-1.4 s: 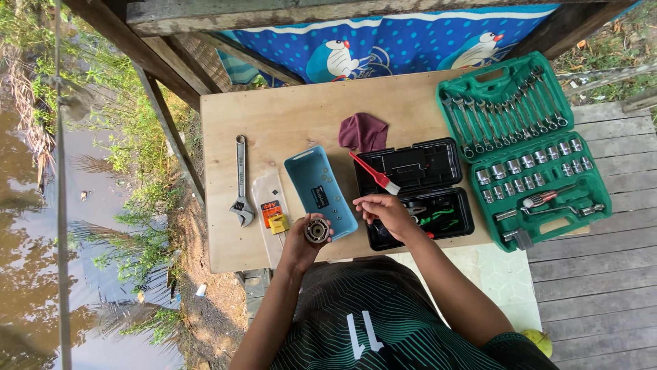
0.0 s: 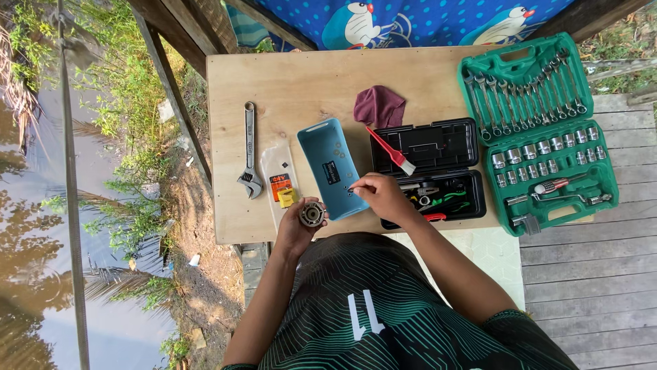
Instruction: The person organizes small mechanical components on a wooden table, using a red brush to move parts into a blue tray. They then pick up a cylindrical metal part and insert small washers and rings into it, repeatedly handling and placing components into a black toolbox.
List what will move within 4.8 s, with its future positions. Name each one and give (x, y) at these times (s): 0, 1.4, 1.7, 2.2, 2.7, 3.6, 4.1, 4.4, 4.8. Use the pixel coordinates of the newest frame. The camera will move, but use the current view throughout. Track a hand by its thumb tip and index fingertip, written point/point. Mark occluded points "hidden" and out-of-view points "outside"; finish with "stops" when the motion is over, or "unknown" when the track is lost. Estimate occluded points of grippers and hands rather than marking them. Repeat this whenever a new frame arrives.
cylindrical metal part: (312, 214) (303, 223) (309, 219) (305, 218) (300, 217) (321, 212) (310, 215) (313, 215) (314, 220)
left hand: (302, 198)/(316, 201) (291, 211)/(304, 210) (297, 208)/(310, 208) (293, 203)/(307, 204) (289, 202)/(303, 203) (314, 192)/(329, 198) (302, 195)/(316, 203) (306, 197)/(319, 203) (305, 203)/(317, 207)
right hand: (355, 191)/(352, 189) (332, 173)/(331, 159) (337, 184)/(332, 176) (334, 172)/(334, 171) (335, 182)/(333, 183) (326, 215)/(327, 209) (355, 180)/(356, 178) (354, 184)/(352, 185) (345, 177)/(346, 174)

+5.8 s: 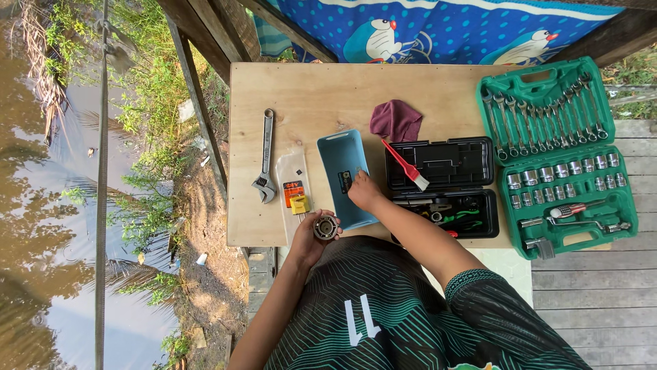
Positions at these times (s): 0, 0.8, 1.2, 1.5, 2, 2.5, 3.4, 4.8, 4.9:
left hand: (319, 211)/(330, 215) (317, 211)/(329, 216) (318, 210)/(329, 214) (323, 208)/(335, 214) (332, 207)/(344, 213) (331, 207)/(343, 212) (320, 210)/(332, 215) (316, 216)/(328, 220) (317, 215)/(328, 219)
right hand: (358, 193)/(361, 192) (361, 196)/(362, 197) (352, 195)/(353, 196) (366, 197)/(366, 195) (362, 208)/(360, 204) (360, 201)/(354, 195) (358, 175)/(360, 172) (359, 190)/(359, 188) (359, 191)/(358, 189)

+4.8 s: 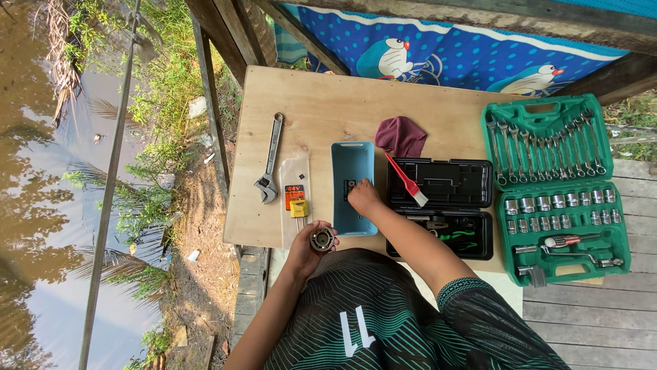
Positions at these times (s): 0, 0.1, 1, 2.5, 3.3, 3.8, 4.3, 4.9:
cylindrical metal part: (321, 239) (322, 239) (336, 233) (346, 231) (337, 234) (332, 233) (314, 245) (310, 251)
left hand: (316, 222)/(327, 227) (317, 221)/(327, 226) (334, 214)/(344, 222) (343, 212)/(355, 219) (329, 212)/(343, 222) (329, 216)/(338, 222) (308, 229)/(318, 234) (303, 233)/(314, 238)
right hand: (361, 201)/(360, 199) (360, 202)/(360, 200) (372, 214)/(369, 208) (376, 226)/(377, 223) (367, 215)/(365, 211) (371, 202)/(368, 198) (354, 192)/(350, 187) (351, 190)/(350, 187)

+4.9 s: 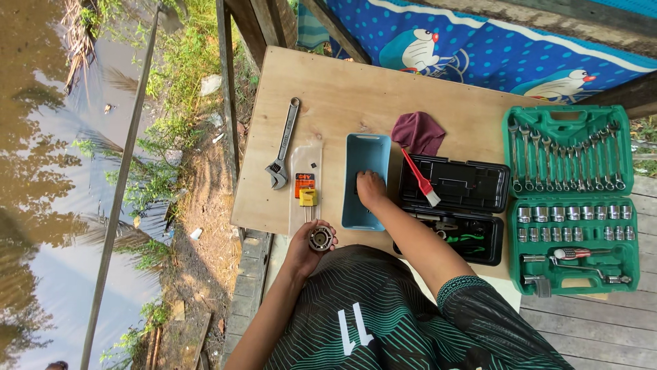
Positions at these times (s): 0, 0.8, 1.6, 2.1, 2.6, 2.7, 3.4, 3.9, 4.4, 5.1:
cylindrical metal part: (320, 238) (326, 231) (332, 227) (344, 220) (346, 227) (347, 227) (357, 232) (371, 228) (376, 229) (389, 235)
left hand: (315, 220)/(325, 225) (322, 212)/(332, 219) (332, 206)/(341, 215) (342, 199)/(355, 209) (347, 206)/(358, 212) (347, 206)/(358, 213) (356, 208)/(370, 218) (359, 204)/(378, 215) (370, 210)/(384, 221) (383, 226)/(392, 228)
right hand: (364, 182)/(364, 179) (361, 199)/(360, 199) (375, 202)/(373, 204) (364, 216)/(356, 210) (355, 236)/(345, 229) (359, 236)/(349, 226) (365, 239)/(371, 212) (365, 240)/(372, 211) (369, 239)/(383, 212) (384, 250)/(400, 219)

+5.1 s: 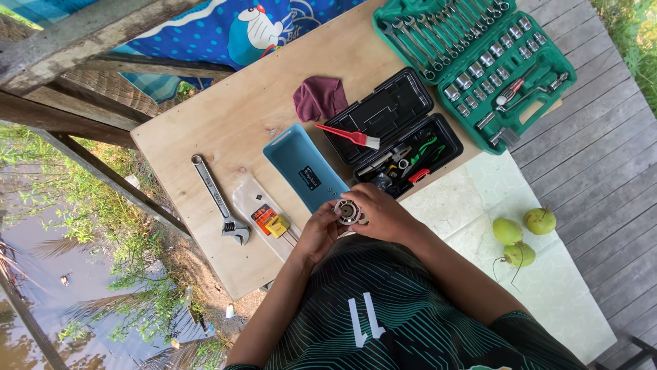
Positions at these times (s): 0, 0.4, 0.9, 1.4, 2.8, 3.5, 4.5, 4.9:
cylindrical metal part: (347, 212) (394, 171) (449, 133) (427, 141) (411, 139) stops
left hand: (338, 208)/(347, 202) (355, 191)/(362, 181) (356, 174)/(363, 170) (369, 167)/(373, 166) (372, 161)/(377, 162) (369, 165)/(374, 165) (328, 187)/(323, 175) (333, 180)/(323, 171)
right hand: (352, 228)/(343, 194) (398, 185)/(392, 158) (447, 145)/(451, 119) (425, 152)/(428, 129) (411, 149)/(413, 125) (407, 149)/(417, 125) (419, 153)/(427, 131) (408, 145)/(414, 142)

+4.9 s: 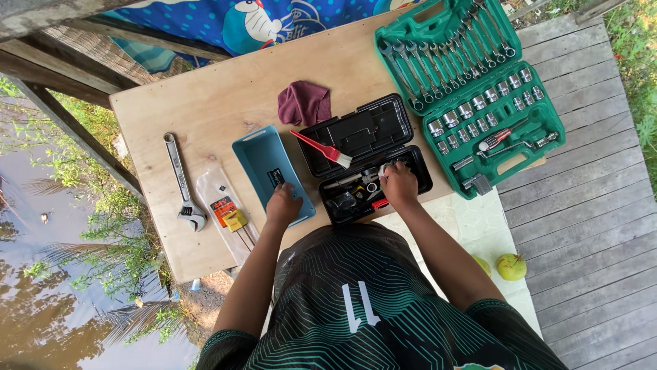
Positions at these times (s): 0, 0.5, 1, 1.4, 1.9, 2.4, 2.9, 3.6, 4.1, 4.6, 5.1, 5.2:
cylindrical metal part: (387, 172) (371, 182) (280, 217) (260, 233) (262, 236) (275, 227) (281, 225) (278, 226) (254, 237) (255, 241) (257, 232) (261, 228)
left hand: (299, 198)/(292, 187) (301, 199)/(302, 197) (267, 212)/(279, 204) (246, 236)/(254, 222) (248, 239)/(257, 225) (262, 229)/(269, 218) (271, 226)/(277, 215) (266, 228)/(273, 217) (236, 237)/(247, 230) (239, 243)/(247, 236) (241, 232)/(252, 225) (244, 228)/(255, 222)
right hand: (382, 179)/(388, 177) (371, 191)/(374, 191) (293, 208)/(292, 199) (288, 204)/(290, 205) (284, 212)/(286, 207) (273, 218)/(273, 213) (278, 223)/(277, 218) (283, 213)/(283, 206) (290, 209)/(294, 210) (297, 213)/(298, 214) (272, 215)/(272, 210) (268, 224)/(266, 220)

